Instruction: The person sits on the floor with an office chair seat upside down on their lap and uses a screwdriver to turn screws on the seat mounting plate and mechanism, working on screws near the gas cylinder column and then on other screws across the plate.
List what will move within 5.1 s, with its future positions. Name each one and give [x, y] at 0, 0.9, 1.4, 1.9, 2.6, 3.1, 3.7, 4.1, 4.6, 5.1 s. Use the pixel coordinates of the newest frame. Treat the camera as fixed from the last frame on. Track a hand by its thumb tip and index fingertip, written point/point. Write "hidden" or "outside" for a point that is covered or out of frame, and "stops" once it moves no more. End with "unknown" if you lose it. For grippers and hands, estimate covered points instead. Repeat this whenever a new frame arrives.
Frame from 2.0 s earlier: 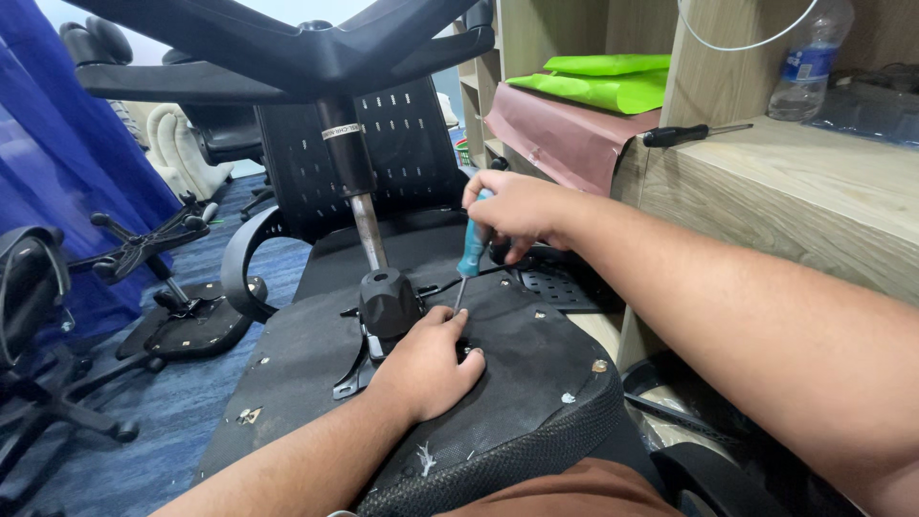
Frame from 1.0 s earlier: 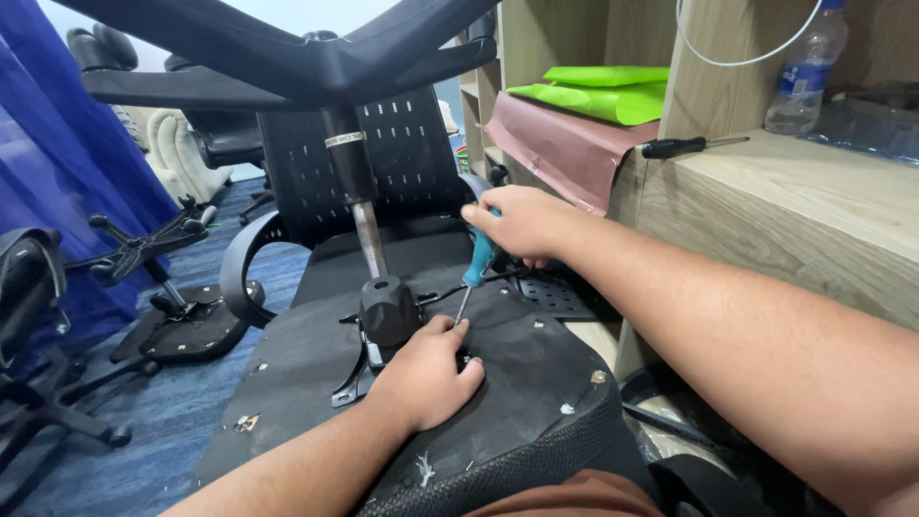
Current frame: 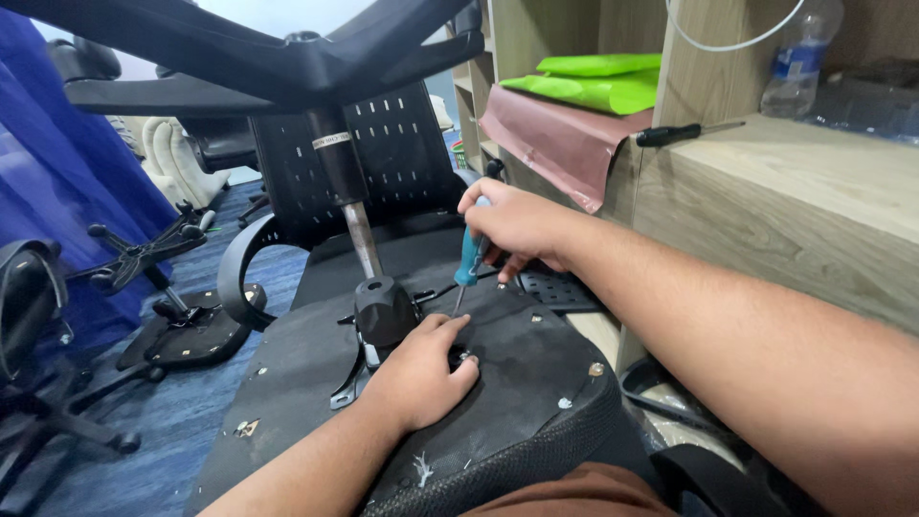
teal-handled screwdriver: [470, 261] [495, 270] [498, 274] [490, 274] stops
left hand: [472, 364]/[463, 317] [469, 371]/[468, 338] stops
right hand: [466, 222]/[462, 218] [500, 239]/[502, 226] [501, 225]/[513, 235] [491, 230]/[499, 232] [491, 221]/[501, 235] [485, 221]/[498, 231] [489, 229]/[490, 228] [488, 232]/[485, 225] [488, 224]/[500, 237] [489, 228]/[497, 237]

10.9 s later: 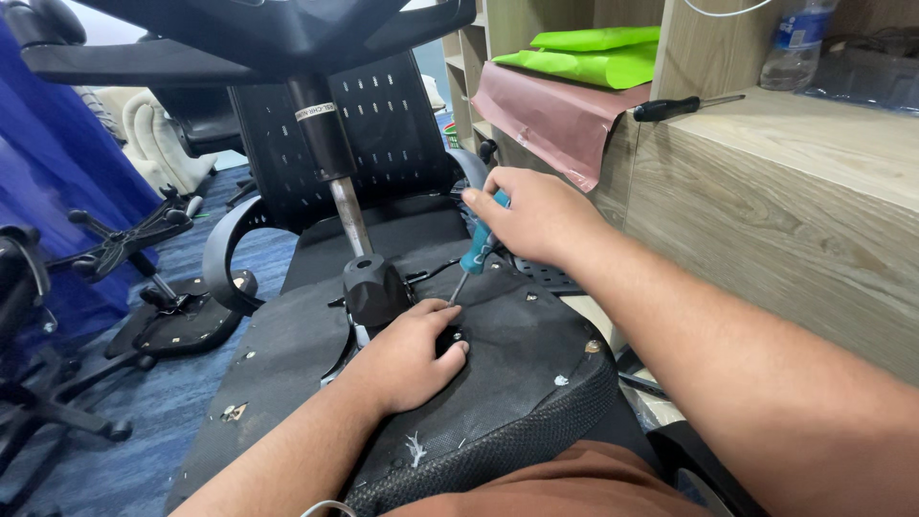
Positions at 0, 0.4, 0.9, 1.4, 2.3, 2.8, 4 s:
teal-handled screwdriver: [480, 248] [478, 247] [483, 243] [485, 246] [354, 262] [232, 279] [250, 305]
left hand: [460, 348]/[455, 310] [460, 349]/[454, 311] [459, 348]/[453, 313] [460, 349]/[454, 312] [372, 248]/[381, 256] [236, 249]/[256, 283] [252, 283]/[183, 278]
right hand: [472, 201]/[489, 204] [471, 202]/[482, 199] [485, 209]/[488, 206] [487, 211]/[494, 204] [395, 212]/[392, 189] [418, 346]/[414, 316] [417, 354]/[411, 312]

